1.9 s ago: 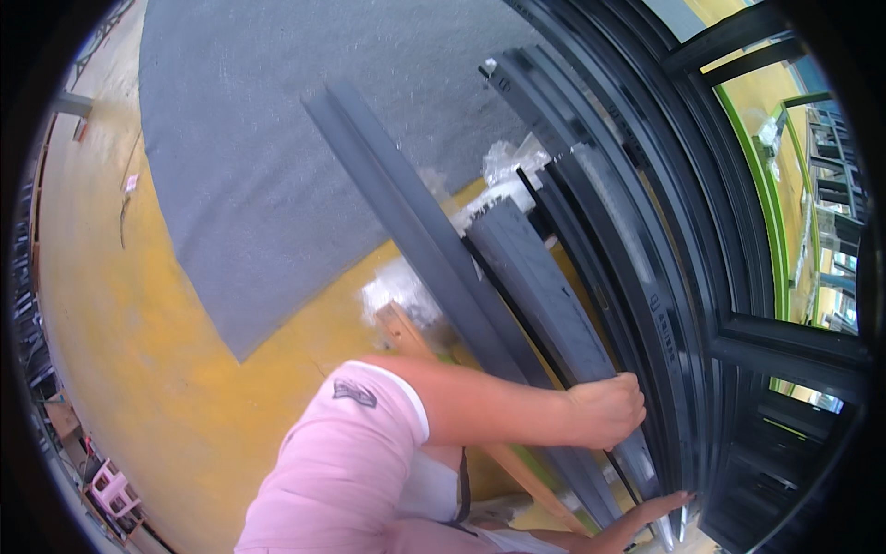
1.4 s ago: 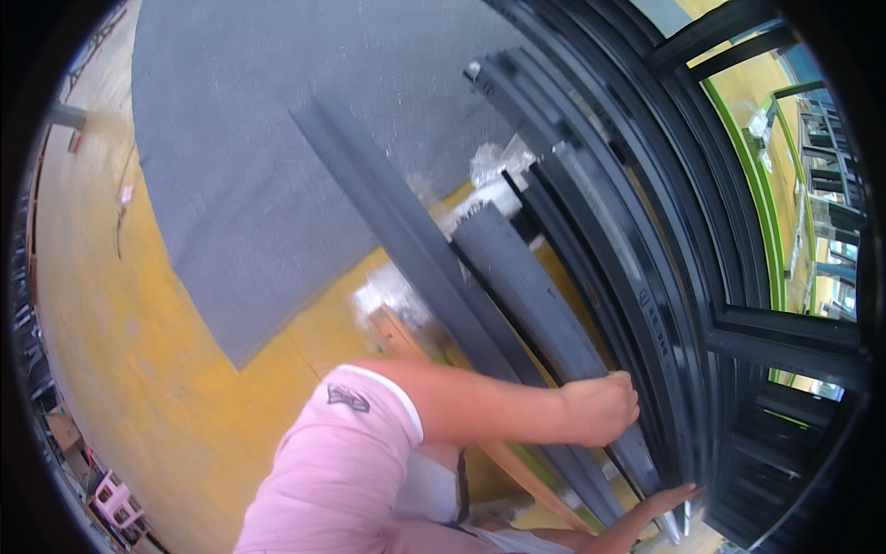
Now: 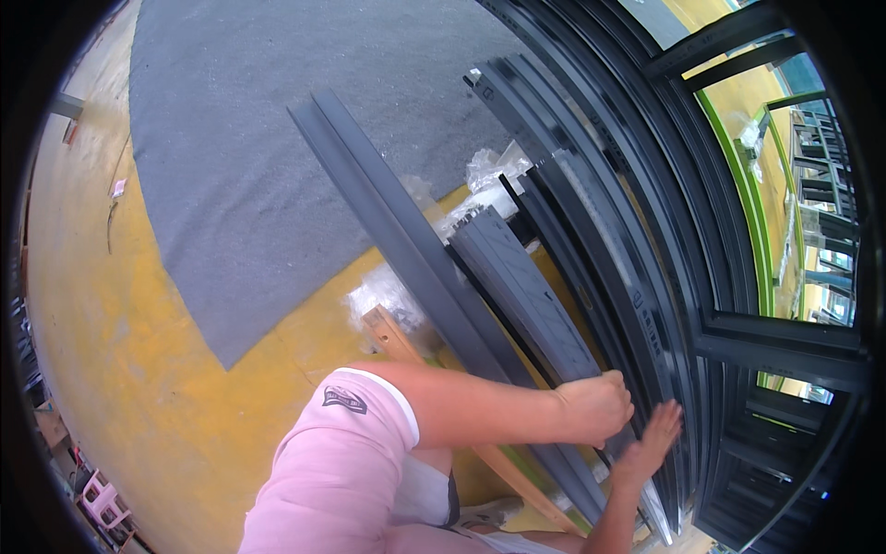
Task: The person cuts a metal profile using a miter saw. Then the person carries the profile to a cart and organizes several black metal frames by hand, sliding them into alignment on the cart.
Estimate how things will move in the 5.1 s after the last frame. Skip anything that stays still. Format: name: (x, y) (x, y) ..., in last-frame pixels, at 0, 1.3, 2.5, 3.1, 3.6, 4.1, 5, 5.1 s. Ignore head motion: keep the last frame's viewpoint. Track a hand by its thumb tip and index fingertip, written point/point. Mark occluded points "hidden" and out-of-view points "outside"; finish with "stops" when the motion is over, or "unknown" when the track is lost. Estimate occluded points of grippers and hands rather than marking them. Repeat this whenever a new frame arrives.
grey hollow metal profile with blue handwriting: (574, 363) (580, 366) (576, 361) (596, 395) (580, 364) (576, 351) stops
left hand: (594, 441)/(603, 407) (597, 422)/(602, 409) (592, 435)/(603, 401) (586, 421)/(594, 384) (588, 428)/(599, 392) (593, 429)/(602, 396) (598, 415)/(600, 401) (597, 413)/(599, 399)
right hand: (644, 450)/(674, 414) (681, 462)/(692, 448) (679, 472)/(681, 460) (665, 496)/(704, 458) (621, 424)/(647, 387) (715, 505)/(729, 495) (689, 475)/(696, 467) (686, 466)/(694, 458)

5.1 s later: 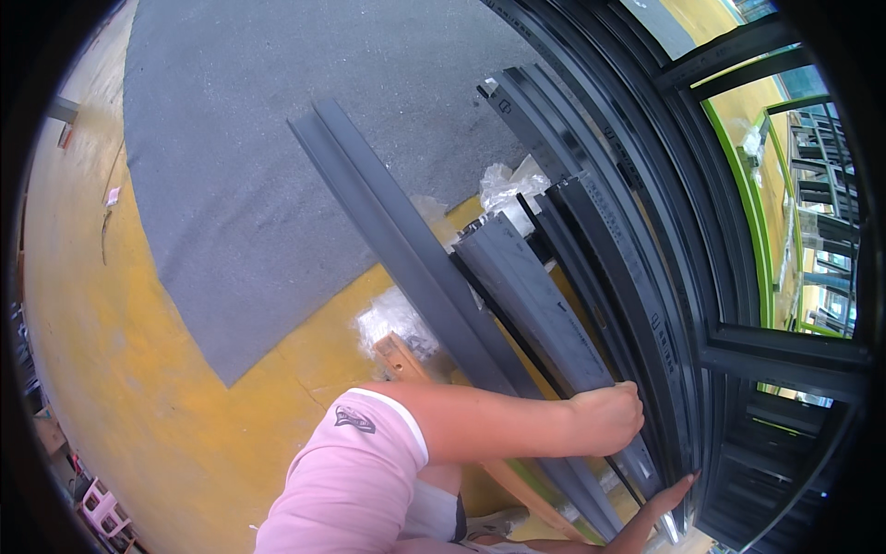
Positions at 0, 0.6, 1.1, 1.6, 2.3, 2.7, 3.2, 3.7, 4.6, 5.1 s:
grey hollow metal profile with blue handwriting: (591, 377) (590, 374) (624, 425) (626, 444) (628, 474) (608, 442) (637, 487) (637, 485) (638, 482) (618, 435)
left hand: (610, 433)/(612, 420) (602, 447)/(612, 416) (545, 336)/(574, 281) (526, 268)/(603, 235) (591, 443)/(635, 430) (594, 447)/(638, 434) (598, 453)/(639, 439) (599, 452)/(638, 437) (601, 451)/(639, 432) (603, 443)/(642, 426)
right hand: (690, 478)/(697, 470) (687, 482)/(688, 472) (630, 490)/(661, 474) (624, 491)/(649, 477) (607, 524)/(615, 512) (633, 526)/(640, 518) (639, 516)/(640, 511) (631, 522)/(638, 510) (629, 518)/(637, 504) (623, 511)/(632, 494)

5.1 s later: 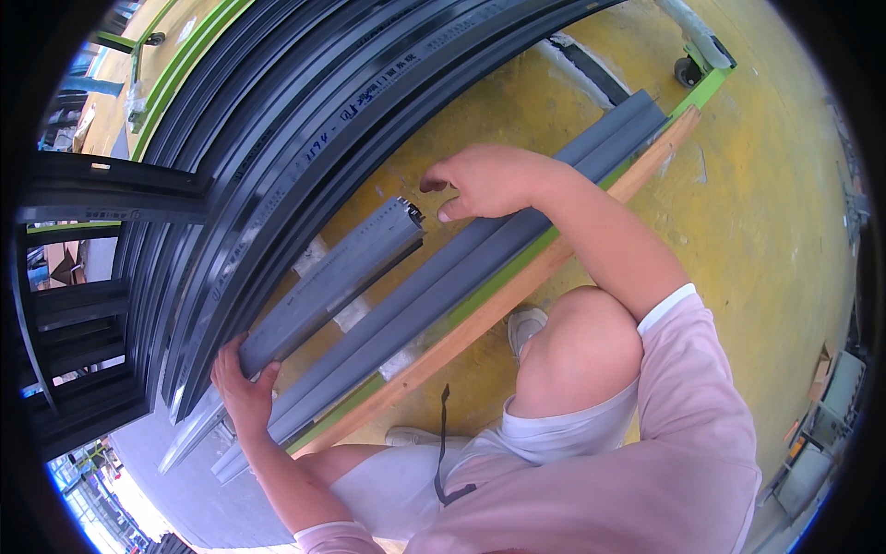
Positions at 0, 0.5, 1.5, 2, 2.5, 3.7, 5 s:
grey hollow metal profile with blue handwriting: (271, 339) (273, 336) (286, 322) (302, 295) (361, 241) (377, 268) (273, 321)
long thin grey metal strip: (374, 353) (374, 353) (374, 353) (374, 353) (374, 353) (374, 353) (310, 422)
left hand: (272, 368)/(241, 337) (273, 367)/(241, 336) (276, 365)/(242, 334) (298, 336)/(259, 299) (271, 366)/(235, 333) (296, 356)/(262, 330) (367, 388)/(358, 379)
right hand: (446, 217)/(429, 187) (438, 237)/(439, 221) (449, 182)/(447, 173) (403, 246)/(371, 217) (615, 80)/(589, 60) unknown

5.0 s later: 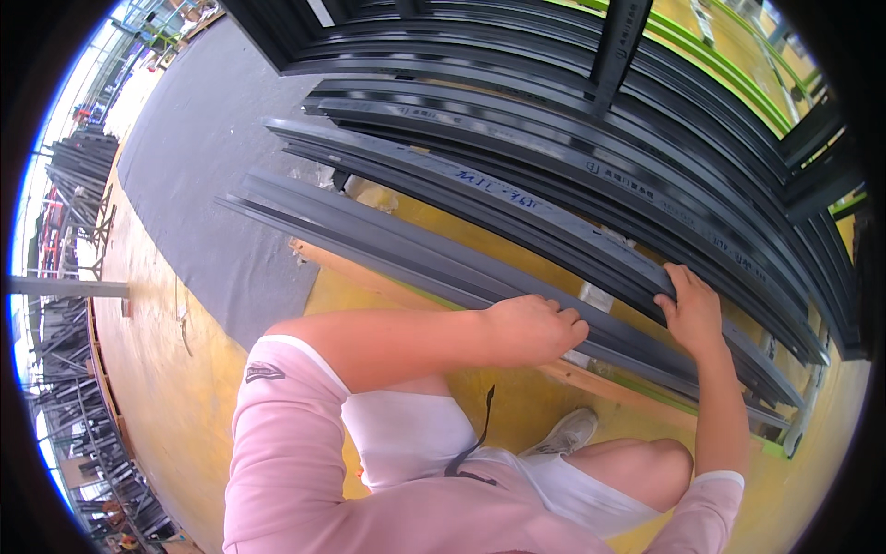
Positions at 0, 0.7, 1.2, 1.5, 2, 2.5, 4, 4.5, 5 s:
grey hollow metal profile with blue handwriting: (547, 219) (533, 192) stops
long thin grey metal strip: (505, 307) (497, 338) (457, 362) (459, 370) (459, 385) (478, 383) (528, 288) stops
wide grey metal profile with printed film: (581, 141) (581, 141) (572, 144) (568, 135) (563, 109) (538, 249) hidden (553, 80) (527, 251)
left hand: (547, 343)/(556, 332) (513, 348)/(517, 335) (460, 386)/(467, 371) (458, 401)/(466, 388) (453, 416)/(457, 406) (490, 418)/(493, 407) unknown
right hand: (663, 305)/(669, 271) (664, 182)/(670, 159) (652, 195)/(659, 164) (655, 184)/(664, 150) (717, 203)/(730, 190) (689, 364)/(699, 351) (757, 390)/(837, 305) (776, 377)/(803, 334) (681, 375)/(691, 309)

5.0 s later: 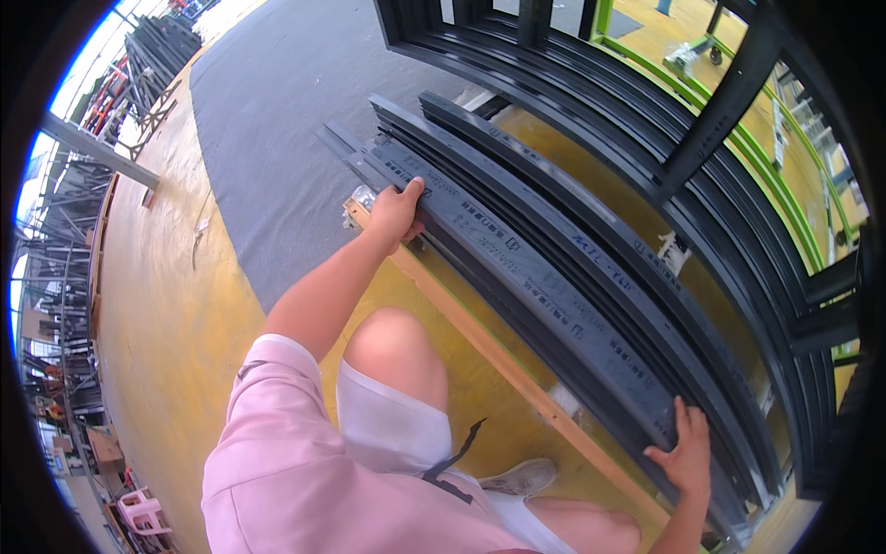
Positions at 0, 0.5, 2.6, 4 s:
wide grey metal profile with printed film: (554, 298) (518, 276) (406, 184) (436, 210)
left hand: (418, 181)/(416, 202) (389, 178)/(377, 201) (377, 178)/(357, 170) (430, 178)/(427, 178)
right hand: (651, 455)/(680, 398) (623, 440)/(648, 384) (435, 240)/(444, 195) (440, 239)/(449, 200)

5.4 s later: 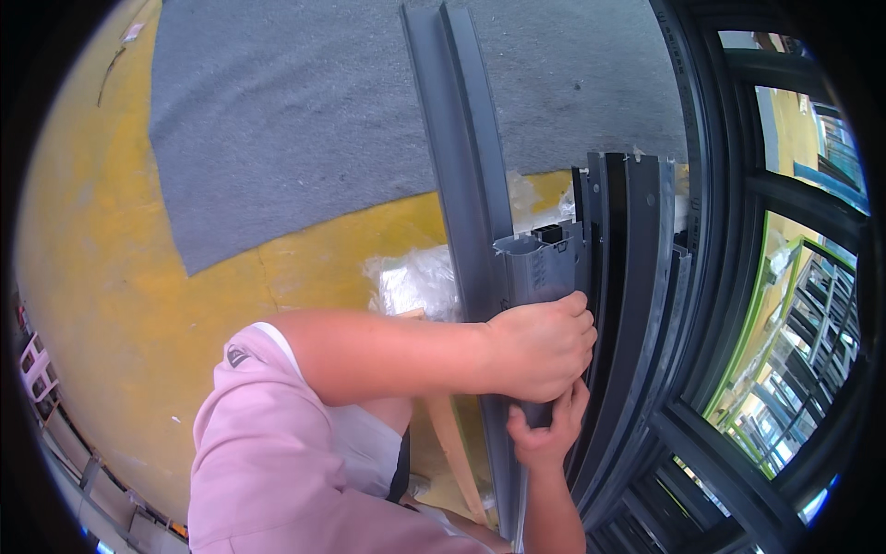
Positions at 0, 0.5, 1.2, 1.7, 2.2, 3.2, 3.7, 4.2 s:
wide grey metal profile with printed film: (540, 402) (538, 400) (529, 434) (538, 400) (544, 402) (529, 498) (533, 478) (532, 501)
left hand: (558, 369)/(558, 349) (546, 368)/(553, 350) (546, 326)/(562, 324) (558, 343)/(569, 337) (564, 351)/(561, 339) (537, 458)/(561, 457) (512, 482)/(549, 483) (512, 489)/(553, 482)
right hand: (511, 407)/(558, 373) (519, 403)/(551, 379) (545, 474)/(565, 470) (552, 477)/(567, 470) (554, 477)/(559, 467) (533, 515)/(533, 512) (545, 542)/(545, 540) (536, 520)/(538, 515)

